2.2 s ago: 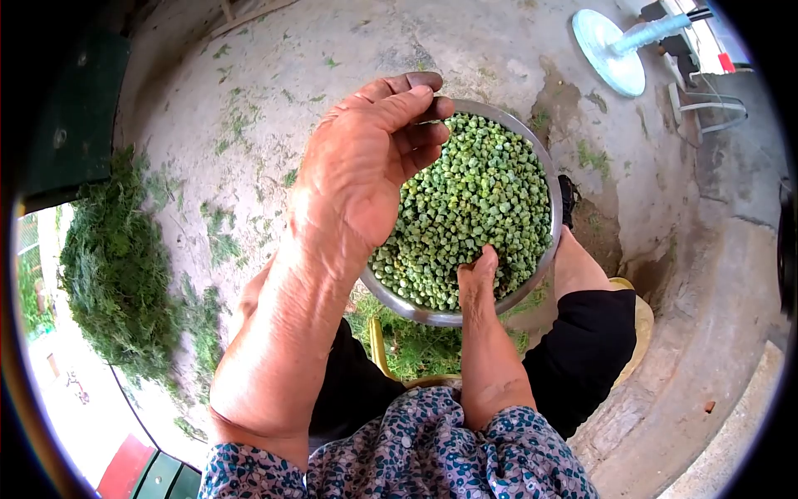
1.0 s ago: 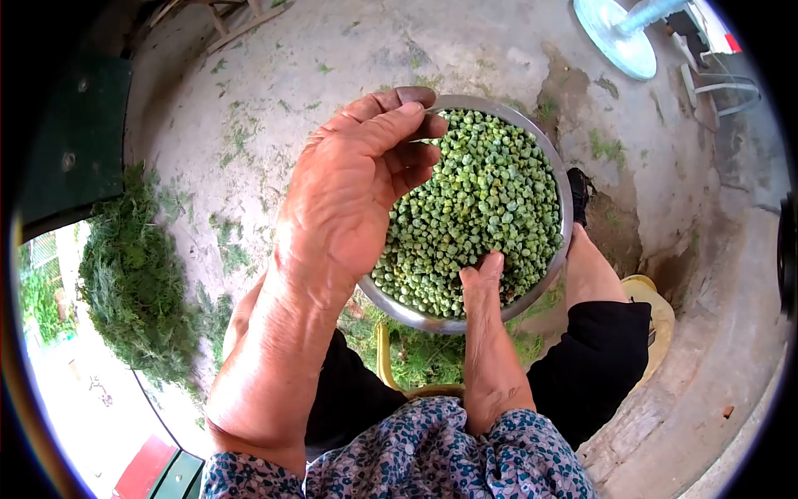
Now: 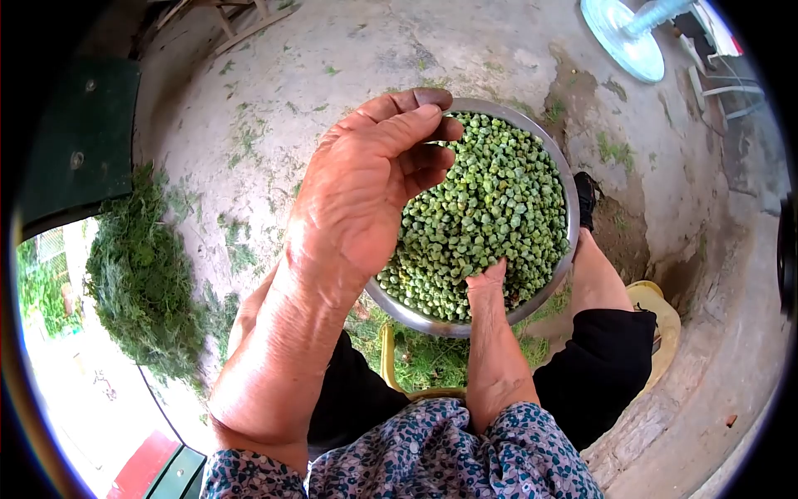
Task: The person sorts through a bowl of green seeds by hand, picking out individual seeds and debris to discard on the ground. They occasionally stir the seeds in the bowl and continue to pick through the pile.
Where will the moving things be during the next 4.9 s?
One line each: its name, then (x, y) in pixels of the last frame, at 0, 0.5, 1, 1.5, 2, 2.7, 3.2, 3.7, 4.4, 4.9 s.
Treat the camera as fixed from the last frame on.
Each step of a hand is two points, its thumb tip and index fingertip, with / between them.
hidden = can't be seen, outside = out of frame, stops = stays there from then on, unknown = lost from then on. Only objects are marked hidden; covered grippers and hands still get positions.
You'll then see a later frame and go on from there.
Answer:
handful of green seeds: (484, 247) (483, 247) (467, 245) (476, 240) (519, 240) hidden hidden hidden hidden hidden
left hand: (426, 110)/(439, 105) (405, 99)/(423, 95) (369, 84)/(389, 79) (323, 84)/(344, 72) (295, 88)/(315, 84) (313, 91)/(332, 83) (311, 96)/(329, 84) (325, 92)/(344, 82) (321, 104)/(342, 90) (313, 103)/(334, 91)
right hand: (501, 237)/(484, 220) (508, 220)/(477, 205) (502, 216)/(463, 208) (517, 211)/(473, 200) (528, 221)/(526, 214) (466, 234)/(468, 237) (490, 257)/(491, 252) (463, 247)/(469, 237) (478, 259)/(477, 259) (493, 269)/(491, 267)

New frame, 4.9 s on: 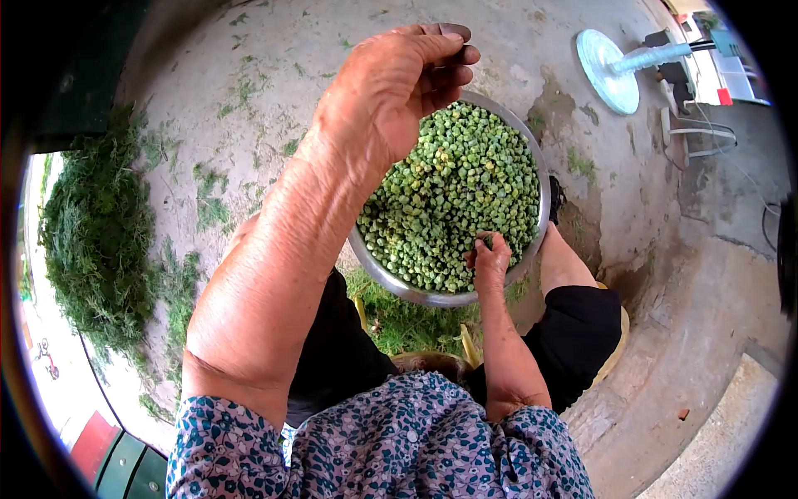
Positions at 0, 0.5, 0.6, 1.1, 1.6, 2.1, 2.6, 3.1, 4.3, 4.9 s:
small bit of green plant debris: (485, 240) (494, 247) (497, 245) (379, 324) hidden hidden hidden hidden hidden hidden
left hand: (451, 39)/(459, 40) (458, 42)/(463, 43) (459, 43)/(464, 45) (470, 45)/(474, 47) (475, 40)/(482, 47) (475, 48)/(482, 54) (522, 207)/(517, 191) (518, 230)/(527, 218) (532, 118)/(532, 113) (518, 173)/(521, 158)
right hand: (478, 241)/(477, 238) (493, 245)/(490, 241) (496, 245)/(492, 239) (388, 325)/(380, 315) (452, 236)/(456, 234) (468, 237)/(467, 235) (528, 217)/(528, 212) (533, 233)/(529, 232) (468, 184)/(470, 191) (496, 212)/(495, 210)

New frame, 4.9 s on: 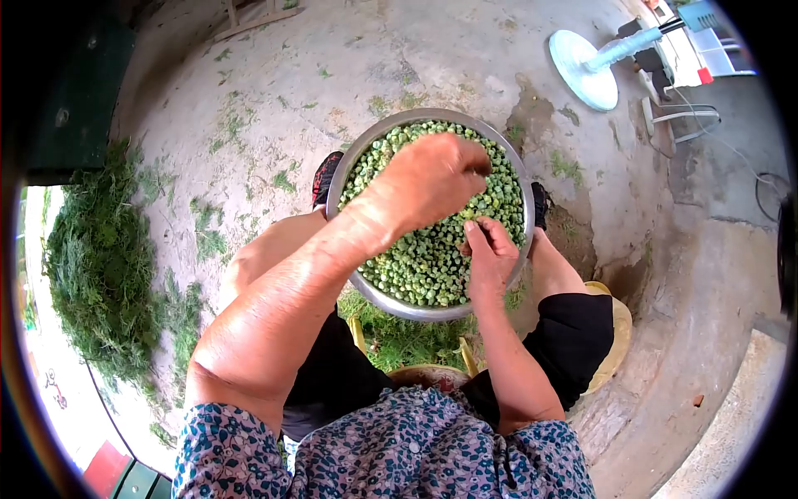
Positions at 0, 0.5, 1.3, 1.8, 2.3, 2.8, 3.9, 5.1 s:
left hand: (478, 182)/(482, 168) (493, 228)/(496, 212) (498, 162)/(498, 145) (494, 162)/(496, 146) (491, 159)/(493, 143) (481, 240)/(486, 218) (434, 369)/(435, 360) (434, 343)/(434, 335)
right hand: (471, 223)/(470, 221) (503, 241)/(509, 240) (411, 251)/(414, 222) (449, 238)/(454, 233) (454, 218)/(452, 220) (502, 263)/(495, 259) (453, 366)/(444, 364) (445, 343)/(442, 341)

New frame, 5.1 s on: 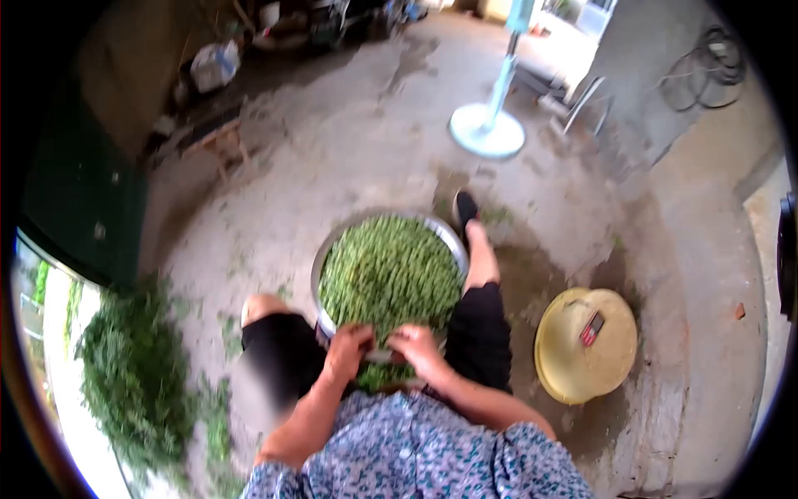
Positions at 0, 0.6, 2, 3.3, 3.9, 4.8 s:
left hand: (372, 332)/(375, 331) (376, 312)/(376, 307) (294, 183)/(300, 182) stops
right hand: (389, 340)/(389, 341) (394, 369)/(384, 365) (348, 316)/(341, 310) (406, 280)/(405, 267) (411, 286)/(411, 278) (408, 279)/(406, 280)

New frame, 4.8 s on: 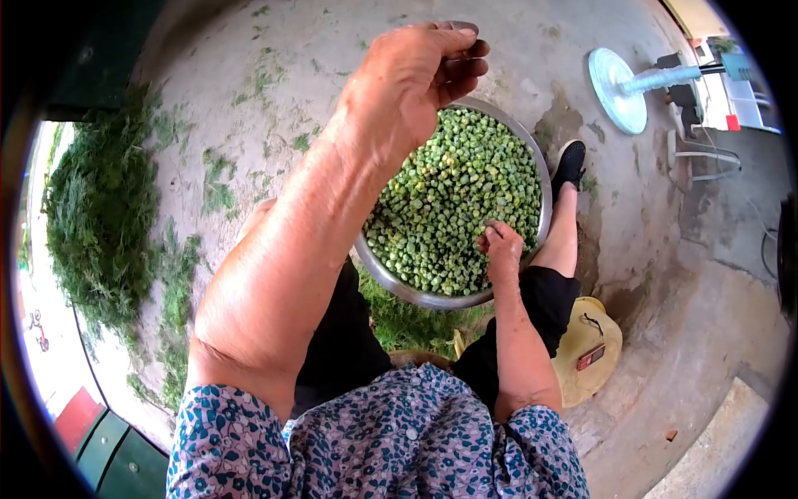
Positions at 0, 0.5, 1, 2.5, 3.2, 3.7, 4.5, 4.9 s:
left hand: (462, 35)/(468, 39) (458, 29)/(467, 35) (463, 30)/(469, 36) (471, 34)/(477, 38) (467, 38)/(473, 41) (464, 37)/(473, 38) (452, 23)/(459, 27) (442, 21)/(451, 24)
right hand: (489, 227)/(484, 224) (494, 227)/(492, 223) (428, 271)/(426, 266) (489, 201)/(493, 200) (484, 225)/(480, 223) (478, 234)/(475, 231) (423, 222)/(406, 208) (464, 228)/(460, 210)

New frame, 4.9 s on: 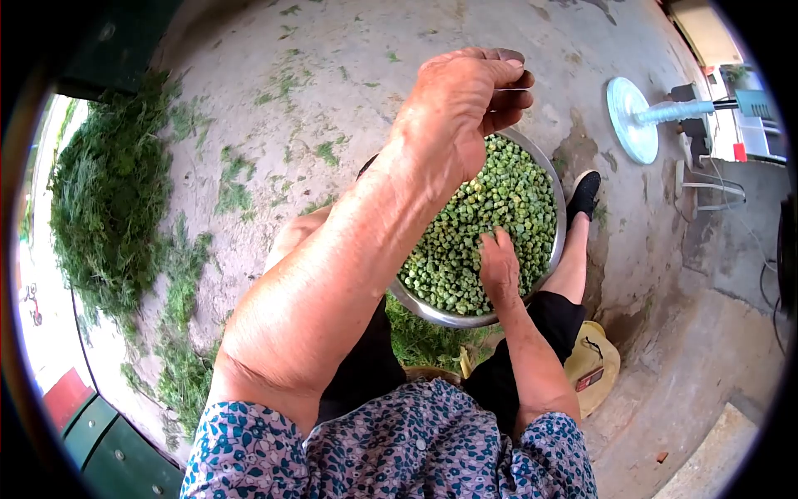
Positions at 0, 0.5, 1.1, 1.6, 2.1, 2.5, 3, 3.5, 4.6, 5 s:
left hand: (512, 64)/(516, 66) (515, 64)/(519, 66) (524, 282)/(521, 258) (501, 349)/(501, 330) (462, 335)/(466, 324) (465, 335)/(463, 324) (468, 355)/(467, 332) (468, 360)/(468, 342) (469, 342)/(470, 337) (469, 309)/(470, 287)
right hand: (486, 252)/(483, 235) (461, 219)/(461, 214) (533, 299)/(527, 298) (505, 341)/(500, 335) (445, 359)/(445, 349) (439, 357)/(436, 348) (454, 358)/(461, 342) (458, 363)/(462, 352) (475, 339)/(467, 339) (468, 340)/(463, 340)

